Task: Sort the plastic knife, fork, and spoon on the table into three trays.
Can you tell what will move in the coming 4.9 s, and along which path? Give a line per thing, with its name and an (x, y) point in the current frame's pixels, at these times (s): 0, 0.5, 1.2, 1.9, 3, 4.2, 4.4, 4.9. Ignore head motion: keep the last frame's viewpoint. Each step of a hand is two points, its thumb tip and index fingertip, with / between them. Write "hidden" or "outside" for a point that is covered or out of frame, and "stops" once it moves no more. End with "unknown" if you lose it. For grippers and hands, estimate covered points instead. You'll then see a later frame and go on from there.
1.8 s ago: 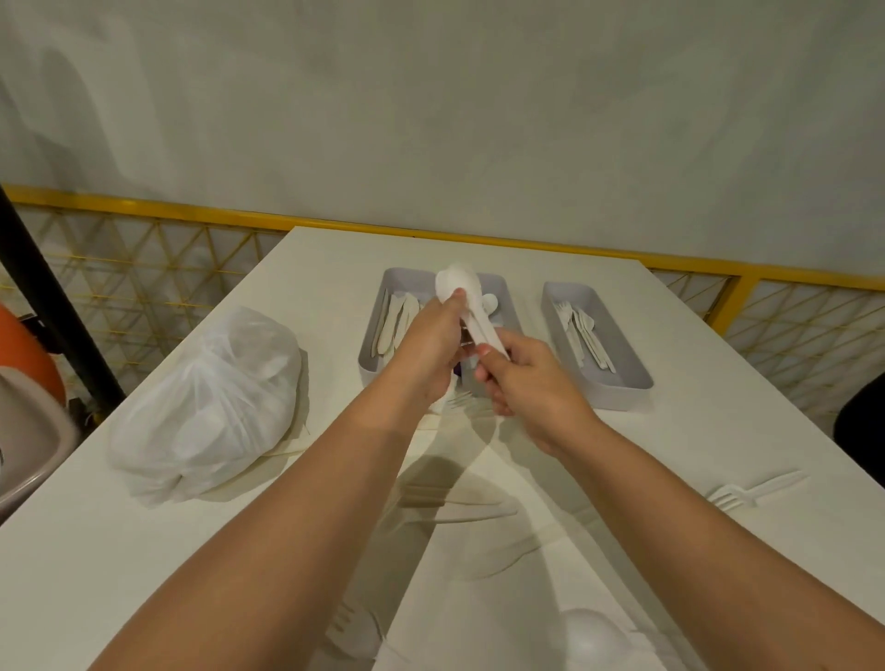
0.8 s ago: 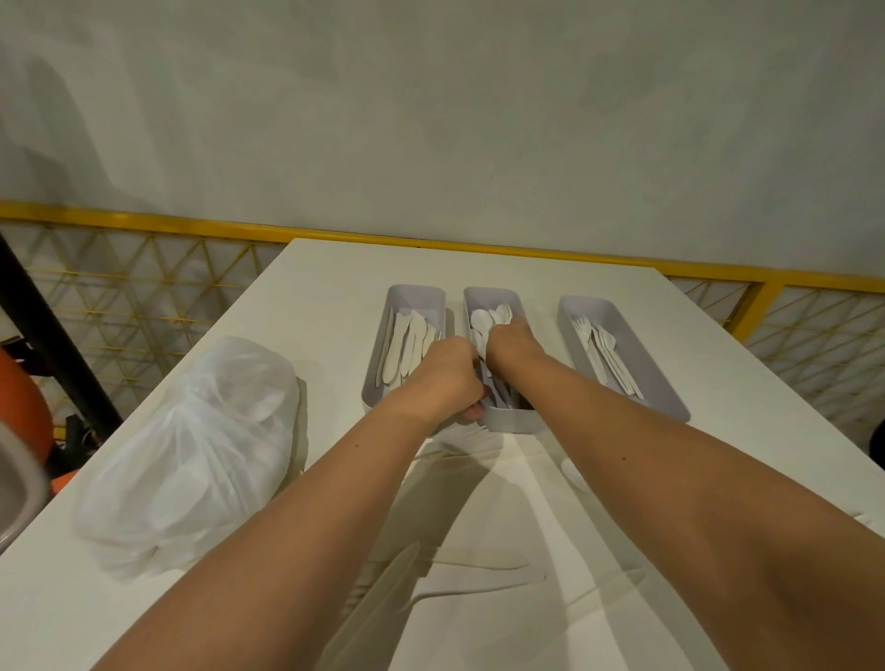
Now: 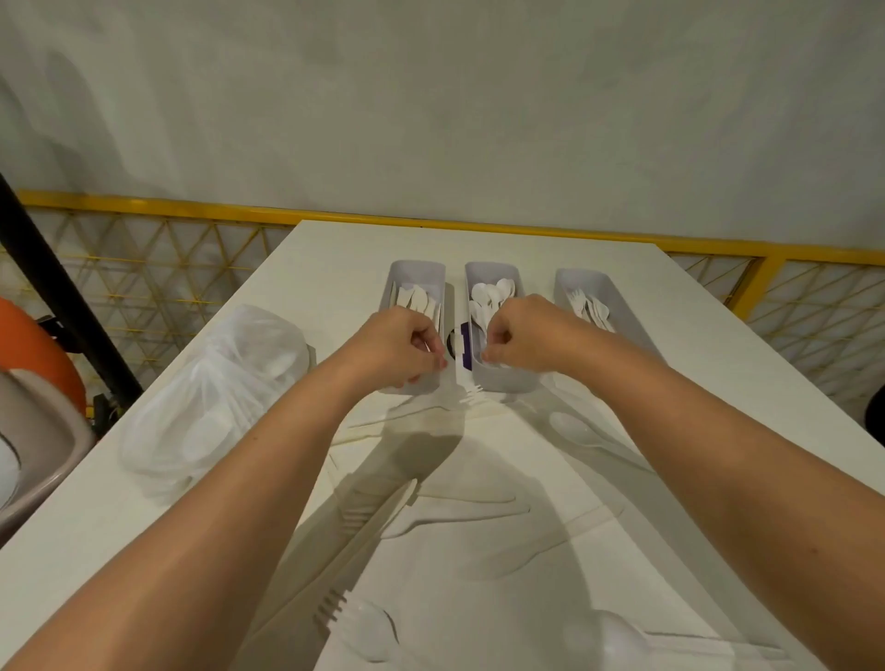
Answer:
cream plastic knife: (454, 493) (454, 493) (417, 419) (341, 386) (336, 391) (326, 384) (357, 401) (382, 403)
cream plastic knife: (353, 545) (353, 545) (353, 545) (360, 536) (340, 335) (322, 354) (356, 374) (384, 386)
cream plastic knife: hidden hidden hidden hidden hidden (401, 442) (428, 407) (395, 385)
left hand: (441, 358)/(443, 357) (426, 400)/(423, 394) (399, 337)/(384, 324) (338, 307)/(361, 335) (340, 307)/(354, 328) (322, 307)/(337, 335) (361, 324)/(381, 350) (397, 330)/(418, 351)
right hand: (488, 349)/(500, 358) (449, 497)/(448, 475) (431, 437)/(448, 442) (393, 505)/(386, 501) (380, 400)/(379, 401) (437, 421)/(422, 425) (434, 358)/(425, 339) (401, 323)/(410, 306)

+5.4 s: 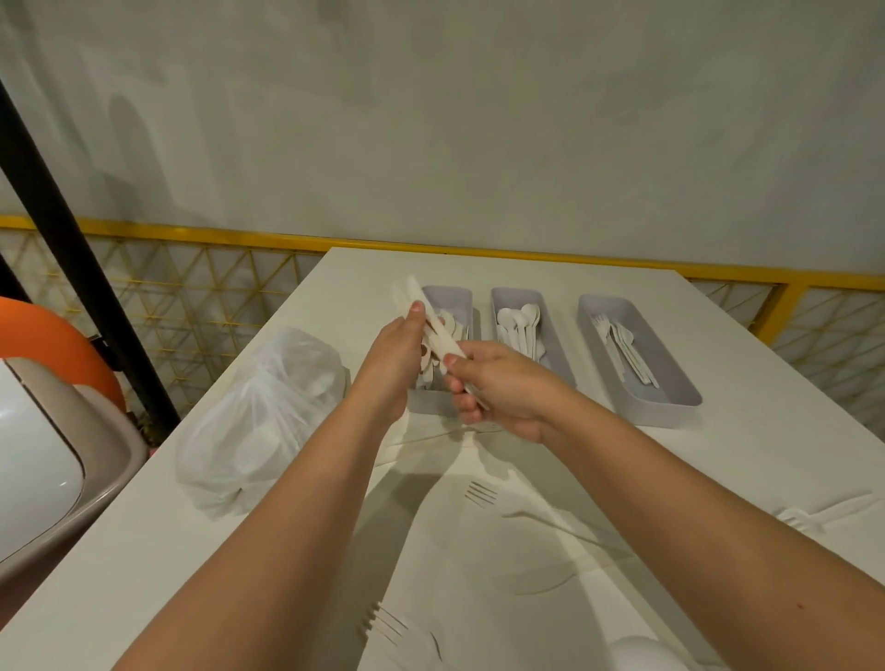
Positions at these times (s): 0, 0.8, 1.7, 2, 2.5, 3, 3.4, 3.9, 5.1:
white plastic fork: (462, 428) (462, 428) (462, 428) (460, 424) (469, 423) (443, 385) (476, 385) (442, 383) (437, 378)
white plastic fork: (539, 515) (539, 515) (539, 515) (539, 515) (535, 518) (530, 432) (485, 385) (442, 380) (437, 375)
white plastic fork: (426, 656) (426, 656) (426, 656) (426, 656) (426, 656) (426, 656) (426, 656) (426, 656) (521, 436)
left hand: (420, 304)/(443, 322) (391, 362)/(401, 346) (423, 400)/(425, 412) (441, 414)/(446, 410) (451, 420)/(461, 426) (444, 372)/(451, 377) (477, 370)/(505, 365) (441, 366)/(455, 362) (439, 366)/(453, 363)
right hand: (445, 358)/(432, 365) (440, 329)/(436, 327) (521, 460)/(528, 458) (540, 521)/(544, 504) (522, 507)/(538, 515) (521, 440)/(534, 442) (485, 384)/(490, 382) (449, 506)/(460, 510) (494, 433)/(501, 434)

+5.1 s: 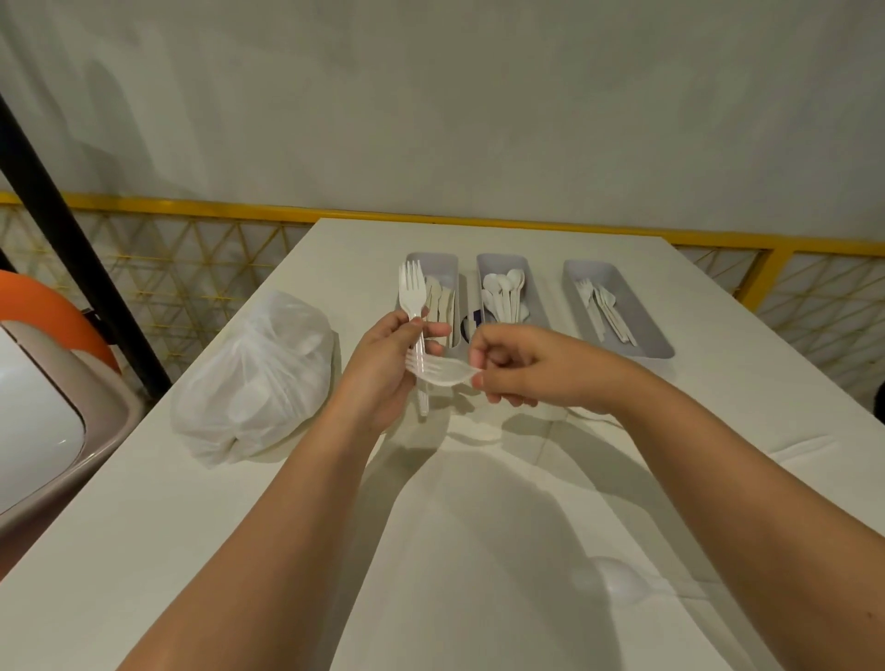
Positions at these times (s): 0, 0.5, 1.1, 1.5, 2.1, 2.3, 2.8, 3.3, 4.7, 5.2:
white plastic fork: (418, 329) (456, 338) (517, 297) (573, 280) (635, 287) (615, 302) hidden hidden hidden hidden
white plastic fork: (419, 329) (457, 339) (515, 298) (571, 282) (634, 288) (614, 303) hidden hidden hidden hidden
white plastic fork: (495, 379) (460, 339) (516, 298) (572, 281) (634, 288) (614, 303) hidden hidden hidden hidden
white plastic spoon: (618, 420) (618, 420) (618, 420) (618, 420) (618, 420) (618, 420) (618, 420) (622, 418) (521, 371) (545, 386)
white plastic spoon: (655, 587) (655, 587) (655, 587) (655, 587) (655, 587) (655, 587) (655, 587) (655, 587) (632, 556) (553, 388)
left hand: (421, 321)/(434, 317) (457, 333)/(473, 320) (529, 310)/(540, 288) (583, 273)/(592, 268) (612, 335)/(596, 314) (612, 336)/(597, 318) (615, 330)/(609, 298) (592, 345)/(598, 332) (524, 331)/(543, 341) (524, 326)/(562, 331)
right hand: (471, 379)/(477, 378) (469, 317)/(450, 308) (523, 296)/(518, 298) (578, 302)/(564, 313) (646, 294)/(647, 288) (630, 304)/(627, 297) (619, 304)/(616, 295) (624, 427)/(623, 413) (604, 581)/(599, 532) (538, 349)/(559, 340)

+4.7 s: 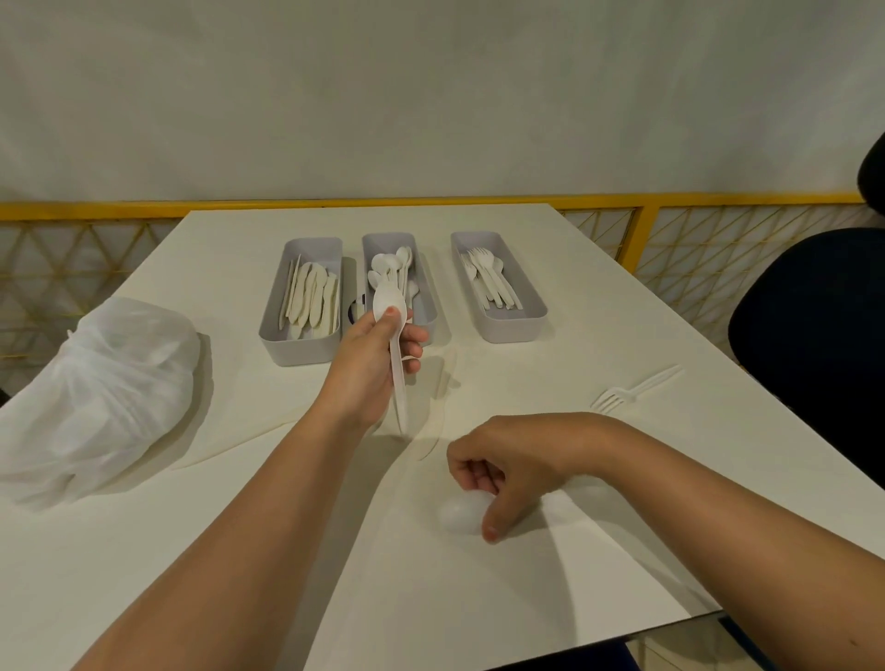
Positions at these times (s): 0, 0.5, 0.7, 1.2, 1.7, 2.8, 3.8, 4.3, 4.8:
white plastic spoon: (396, 349) (418, 361) (415, 363) (372, 299) (407, 260) (376, 275) stops
white plastic spoon: (509, 506) (427, 360) (419, 362) (373, 299) (406, 259) (376, 275) stops
cream plastic knife: (437, 405) (437, 405) (437, 405) (437, 405) (437, 405) (437, 405) (431, 410) (405, 404) (403, 403)
left hand: (395, 308)/(413, 315) (392, 303)/(432, 303) (382, 294)/(427, 310) (350, 253)/(368, 253) (366, 299)/(377, 288) (382, 304)/(384, 273) (375, 384)/(378, 378) (347, 372)/(359, 374) (300, 420)/(292, 411)
right hand: (481, 535)/(475, 491) (406, 324)/(420, 313) (394, 315)/(385, 327) (382, 326)/(383, 311) (422, 289)/(406, 289) (396, 295)/(398, 304) (457, 394)/(443, 391) (433, 402)/(426, 394) (432, 401)/(435, 392)

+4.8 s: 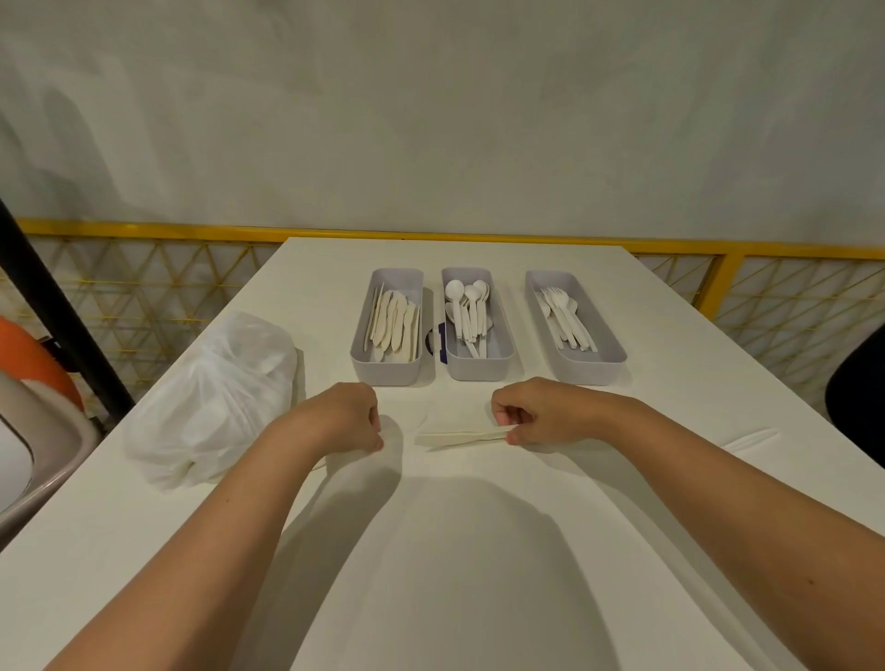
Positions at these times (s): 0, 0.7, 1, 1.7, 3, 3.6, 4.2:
cream plastic knife: (481, 434) (434, 346) (426, 331) (419, 298) hidden hidden hidden
cream plastic knife: (339, 458) (419, 356) (416, 335) (420, 302) hidden hidden hidden
white plastic fork: (734, 445) (734, 445) (734, 445) (734, 445) (734, 445) (734, 445) (652, 429)
left hand: (380, 438)/(375, 429) (416, 330)/(432, 329) (412, 313)/(436, 313) (359, 330)/(361, 312) (421, 304)/(421, 288) (609, 451)/(606, 408) (625, 413)/(613, 409)
right hand: (506, 435)/(513, 427) (430, 356)/(432, 359) (423, 341)/(420, 345) (422, 309)/(420, 305) (492, 346)/(485, 349) (726, 470)/(686, 447) (608, 420)/(617, 417)

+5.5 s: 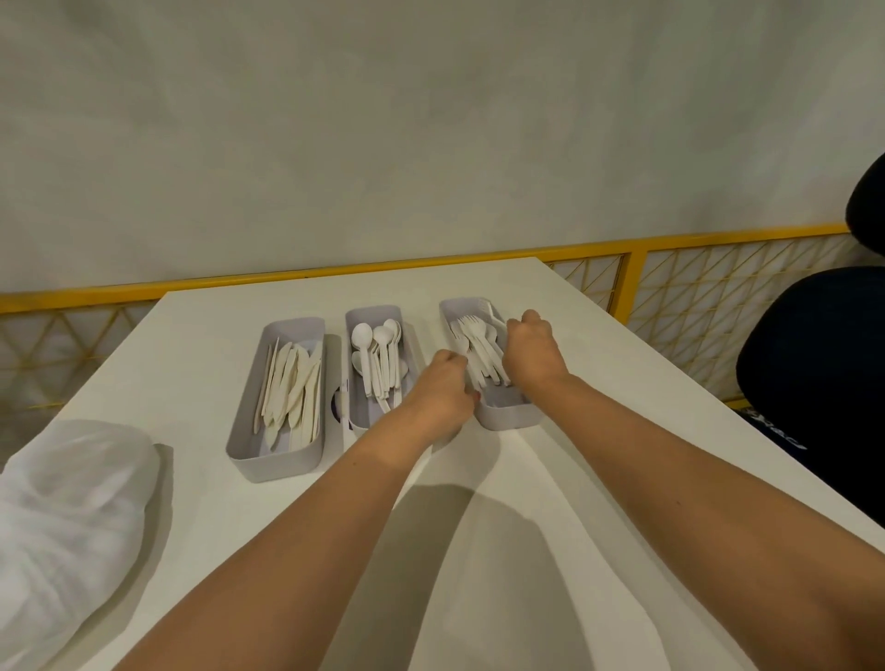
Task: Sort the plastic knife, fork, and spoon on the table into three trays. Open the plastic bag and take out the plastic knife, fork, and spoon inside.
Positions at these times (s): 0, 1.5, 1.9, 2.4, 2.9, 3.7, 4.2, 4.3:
white translucent plastic bag: (66, 540) (92, 524) (113, 577) (225, 621) (393, 555) (411, 533) (398, 529) (398, 529)
left hand: (474, 383)/(465, 357) (67, 491)/(55, 471) (88, 561)/(97, 531) (185, 642)/(205, 565) (415, 549)/(416, 466) (408, 479)/(394, 471) (397, 460)/(386, 446) (397, 458)/(391, 447)
right hand: (527, 350)/(513, 338) (222, 457)/(190, 410) (170, 516)/(145, 455) (248, 626)/(242, 555) (416, 546)/(418, 517) (415, 483)/(386, 473) (392, 464)/(387, 458) (392, 419)/(387, 431)

